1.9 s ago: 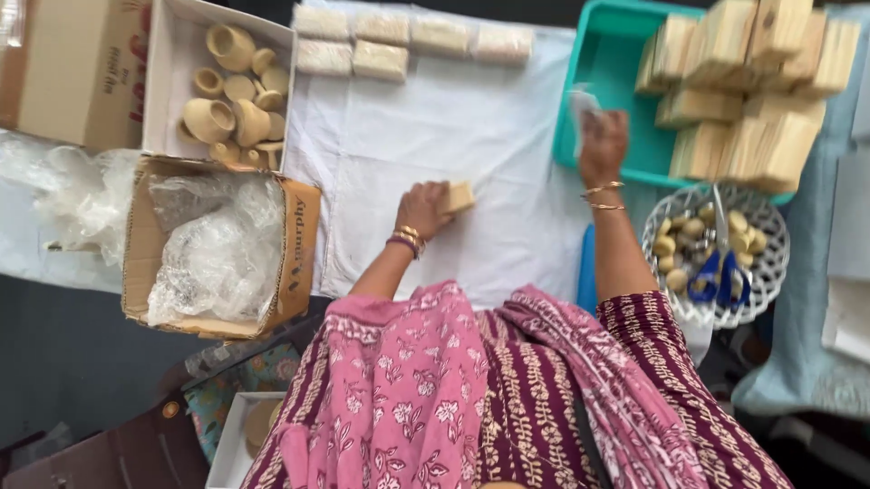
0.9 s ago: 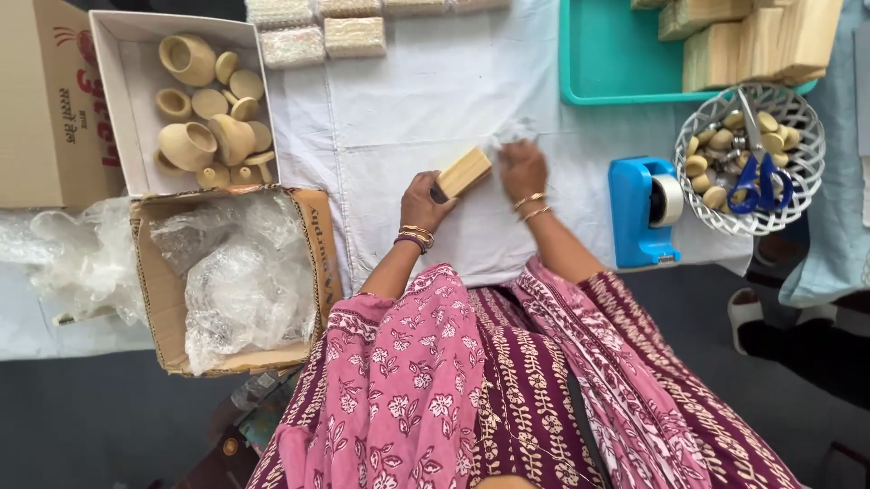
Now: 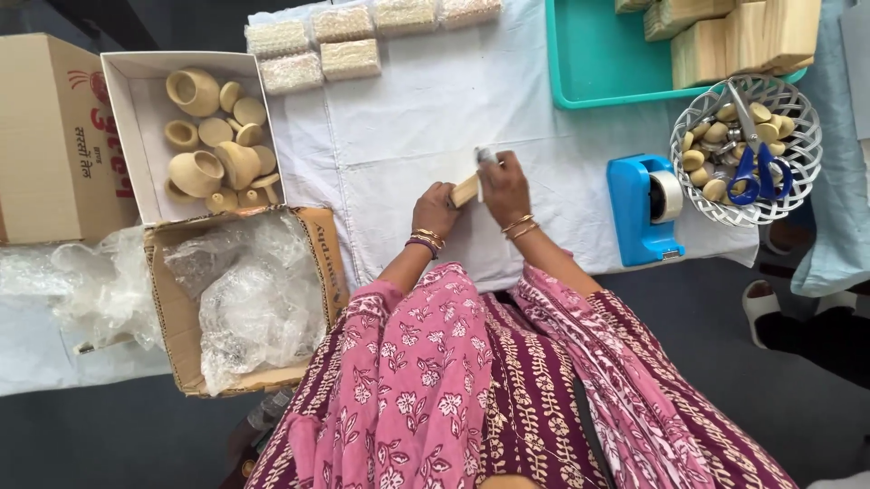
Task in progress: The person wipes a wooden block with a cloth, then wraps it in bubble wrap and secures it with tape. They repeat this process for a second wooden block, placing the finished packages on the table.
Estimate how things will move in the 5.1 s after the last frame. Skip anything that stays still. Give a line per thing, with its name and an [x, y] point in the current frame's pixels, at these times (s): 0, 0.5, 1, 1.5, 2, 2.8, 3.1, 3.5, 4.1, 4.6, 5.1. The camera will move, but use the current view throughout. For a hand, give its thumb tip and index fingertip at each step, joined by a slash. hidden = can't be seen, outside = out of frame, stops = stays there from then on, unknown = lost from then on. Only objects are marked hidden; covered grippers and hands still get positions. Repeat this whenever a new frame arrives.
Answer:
wooden block with swivel lid: [466, 189] [463, 178] [461, 172] [468, 176] [465, 185] [465, 175] [459, 178] [487, 158] [510, 177] [481, 194] [454, 168]
small grey wiping cloth: [485, 160] [515, 138] [459, 170] [457, 175] [463, 179] [469, 184] [478, 162] [664, 31] [657, 62] stops
left hand: [459, 209]/[455, 194] [461, 203]/[439, 173] [449, 200]/[440, 173] [455, 201]/[444, 187] [452, 207]/[445, 193] [460, 212]/[444, 186] [466, 210]/[443, 174] [484, 184]/[463, 165] [475, 183]/[488, 185] [438, 181]/[459, 179] [458, 180]/[424, 169]
right hand: [482, 174]/[481, 169] [508, 150]/[507, 142] [469, 178]/[465, 165] [460, 192]/[456, 177] [468, 199]/[455, 187] [477, 193]/[467, 179] [489, 181]/[478, 161] [602, 69]/[624, 33] [521, 171]/[512, 164] [504, 230]/[501, 244] [731, 156]/[743, 147]

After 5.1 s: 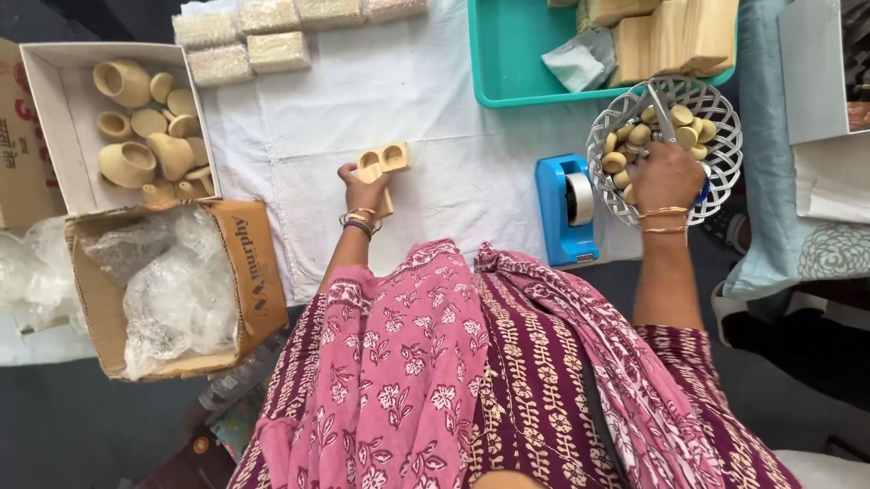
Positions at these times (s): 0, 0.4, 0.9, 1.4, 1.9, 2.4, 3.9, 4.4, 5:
wooden block with swivel lid: [382, 166] [384, 165] [353, 186] [353, 186] [369, 169] [368, 172] [378, 181] [360, 171] [345, 191]
small round metal cup: hidden hidden [399, 207] [363, 178] [364, 168] [364, 168] hidden hidden hidden
small round metal cup: hidden hidden hidden hidden hidden [588, 141] [406, 171] hidden hidden
left hand: [390, 177]/[357, 165] [398, 176]/[351, 156] [396, 198]/[404, 187] [357, 173]/[354, 169] [400, 203]/[348, 162] [404, 206]/[348, 168] [398, 206]/[398, 149] [380, 178]/[360, 132] [182, 223]/[141, 239]
right hand: [637, 161]/[648, 153] [640, 154]/[646, 151] [419, 206]/[398, 200] [425, 191]/[423, 180] [632, 161]/[642, 151] [582, 145]/[586, 136] [408, 208]/[400, 153] [404, 189]/[401, 151] [402, 188]/[397, 167]

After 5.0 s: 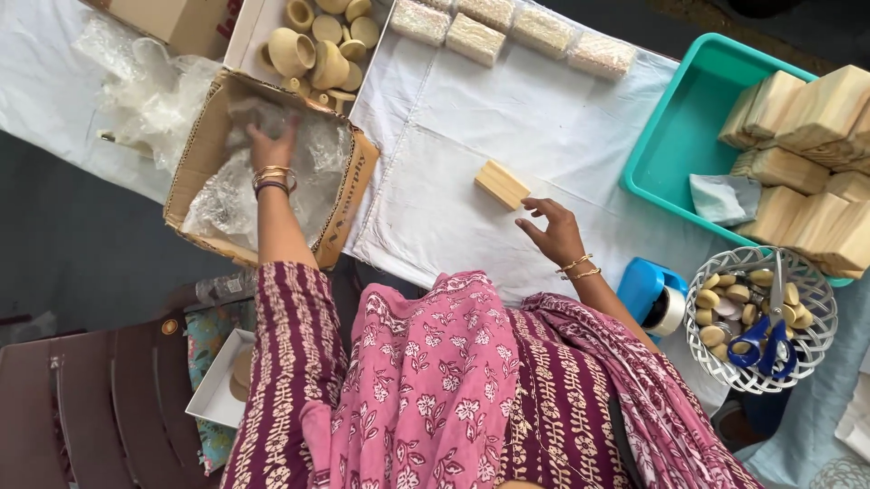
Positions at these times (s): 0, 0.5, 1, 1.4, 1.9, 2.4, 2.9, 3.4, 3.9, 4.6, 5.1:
clear bubble wrap sheet: [258, 120] [264, 118] [433, 176] [475, 167] [454, 151] [332, 141] [246, 204] [299, 221] [479, 187] [519, 166] [545, 202]
crumpled bubble wrap piece: hidden hidden [458, 173] [503, 175] [529, 173] [843, 168] [384, 115] [264, 190] stops
left hand: [297, 127]/[250, 117] [291, 120]/[267, 111] [415, 156]/[419, 154] [479, 185]/[467, 156] [417, 126]/[425, 131] [272, 132]/[273, 131] [196, 236]/[203, 182] [245, 225]/[273, 179] [378, 154]/[410, 98] [464, 121]/[473, 141] [494, 195]/[471, 125]
right hand: [517, 222]/[524, 201] [522, 221]/[527, 204] [446, 204]/[453, 153] [507, 188]/[507, 158] [580, 192]/[568, 208] [843, 230]/[823, 197] [433, 184]/[426, 176] [355, 193]/[318, 161] [574, 173]/[553, 165] [549, 243]/[550, 231] [615, 218]/[599, 194]

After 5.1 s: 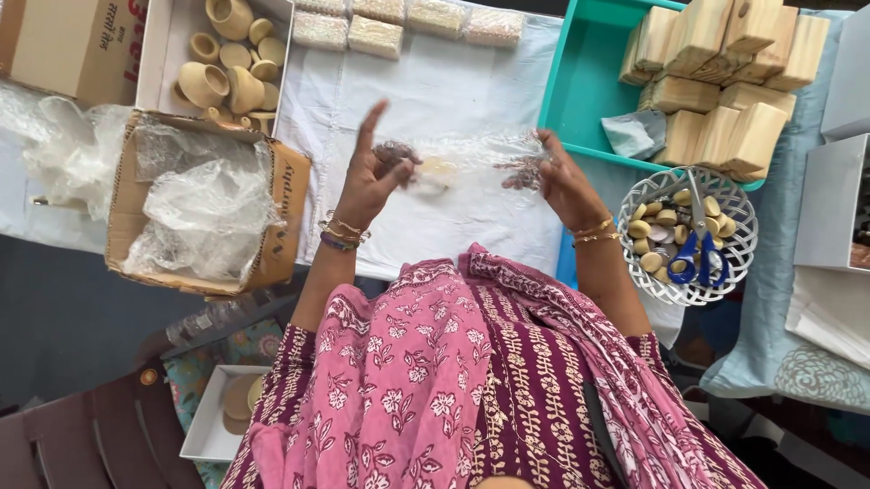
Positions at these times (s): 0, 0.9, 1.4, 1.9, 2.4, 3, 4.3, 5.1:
clear bubble wrap sheet: [462, 160] [468, 130] [443, 97] [455, 93] [463, 98] [444, 111] [505, 129] [468, 148]
left hand: [409, 163]/[370, 101] [402, 130]/[391, 134] [393, 72]/[389, 67] [436, 110]/[440, 108] [439, 114]/[455, 113] [421, 104]/[407, 73] [443, 138]/[432, 99] [414, 177]/[416, 154]
right hand: [530, 160]/[517, 143] [533, 142]/[548, 142] [485, 84]/[494, 61] [466, 122]/[470, 107] [469, 158]/[466, 135] [467, 124]/[466, 124] [543, 137]/[534, 127] [514, 147]/[507, 138]

